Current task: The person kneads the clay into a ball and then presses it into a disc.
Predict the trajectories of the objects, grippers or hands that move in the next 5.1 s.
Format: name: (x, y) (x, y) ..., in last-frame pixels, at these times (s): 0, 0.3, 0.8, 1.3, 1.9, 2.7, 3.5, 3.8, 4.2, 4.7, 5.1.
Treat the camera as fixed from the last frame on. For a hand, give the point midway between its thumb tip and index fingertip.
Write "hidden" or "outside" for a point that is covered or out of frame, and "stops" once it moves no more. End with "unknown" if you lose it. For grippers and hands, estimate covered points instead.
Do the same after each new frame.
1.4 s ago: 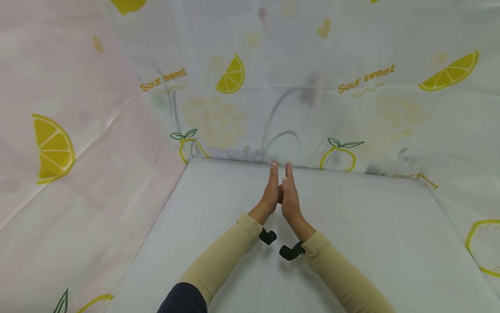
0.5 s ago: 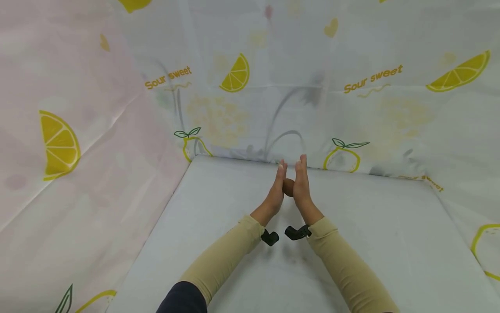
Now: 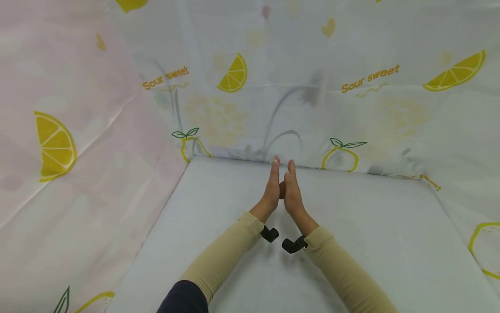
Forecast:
left hand: (271, 159) (268, 160) (276, 166) (276, 162) (271, 162) (278, 162) (274, 163) (279, 165) (280, 166) (276, 161) (276, 162)
right hand: (286, 167) (285, 167) (289, 160) (293, 162) (285, 168) (293, 159) (285, 169) (293, 161) (297, 159) (288, 169) (287, 168)

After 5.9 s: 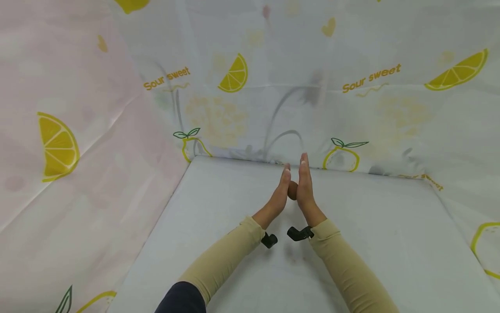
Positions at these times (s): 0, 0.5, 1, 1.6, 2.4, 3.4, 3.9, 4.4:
brown lump of clay: (292, 190) (288, 192) (285, 191) (289, 188) (282, 190) (287, 190) (283, 195) (288, 189)
left hand: (284, 167) (279, 162) (274, 163) (281, 165) (274, 162) (278, 160) (279, 161) (282, 166)
right hand: (300, 159) (292, 168) (287, 169) (295, 158) (285, 166) (291, 169) (286, 171) (293, 158)

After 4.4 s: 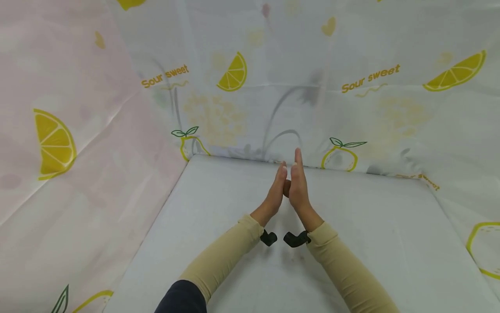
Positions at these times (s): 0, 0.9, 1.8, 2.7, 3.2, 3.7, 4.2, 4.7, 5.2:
right hand: (292, 158) (285, 169) (294, 157) (283, 172) (291, 160) (296, 161) (285, 172) (293, 164) (301, 161)

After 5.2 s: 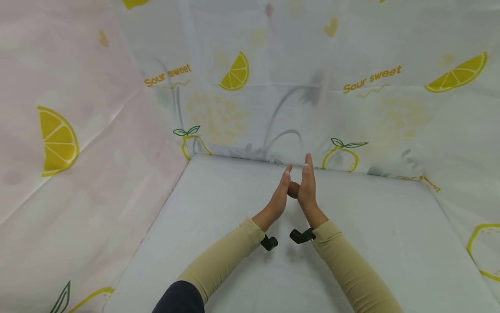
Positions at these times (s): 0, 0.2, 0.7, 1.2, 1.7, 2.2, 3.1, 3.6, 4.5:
left hand: (285, 169) (283, 166) (278, 162) (282, 169) (284, 165) (276, 163) (282, 170) (281, 163) (288, 173)
right hand: (302, 161) (297, 166) (288, 173) (294, 160) (296, 164) (288, 173) (297, 162) (292, 173) (306, 157)

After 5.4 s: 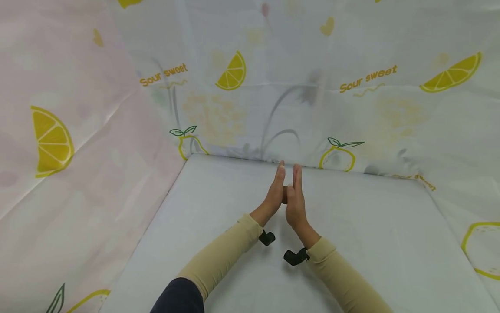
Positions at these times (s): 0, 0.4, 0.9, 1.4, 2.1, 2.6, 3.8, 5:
brown lump of clay: (285, 195) (286, 193) (293, 192) (286, 194) (288, 195) (294, 196) (309, 205) hidden
left hand: (279, 164) (280, 170) (284, 167) (278, 162) (281, 167) (288, 177) (292, 198) (295, 199)
right hand: (291, 176) (295, 167) (300, 166) (290, 175) (292, 173) (299, 175) (312, 186) (298, 193)

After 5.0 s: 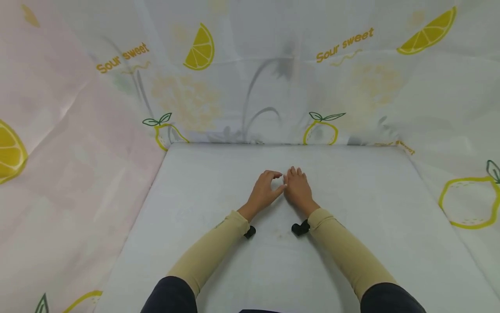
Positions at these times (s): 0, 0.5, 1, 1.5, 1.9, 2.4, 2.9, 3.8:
left hand: (280, 180) (272, 180) (261, 180) (249, 177) (242, 178) (238, 177) stops

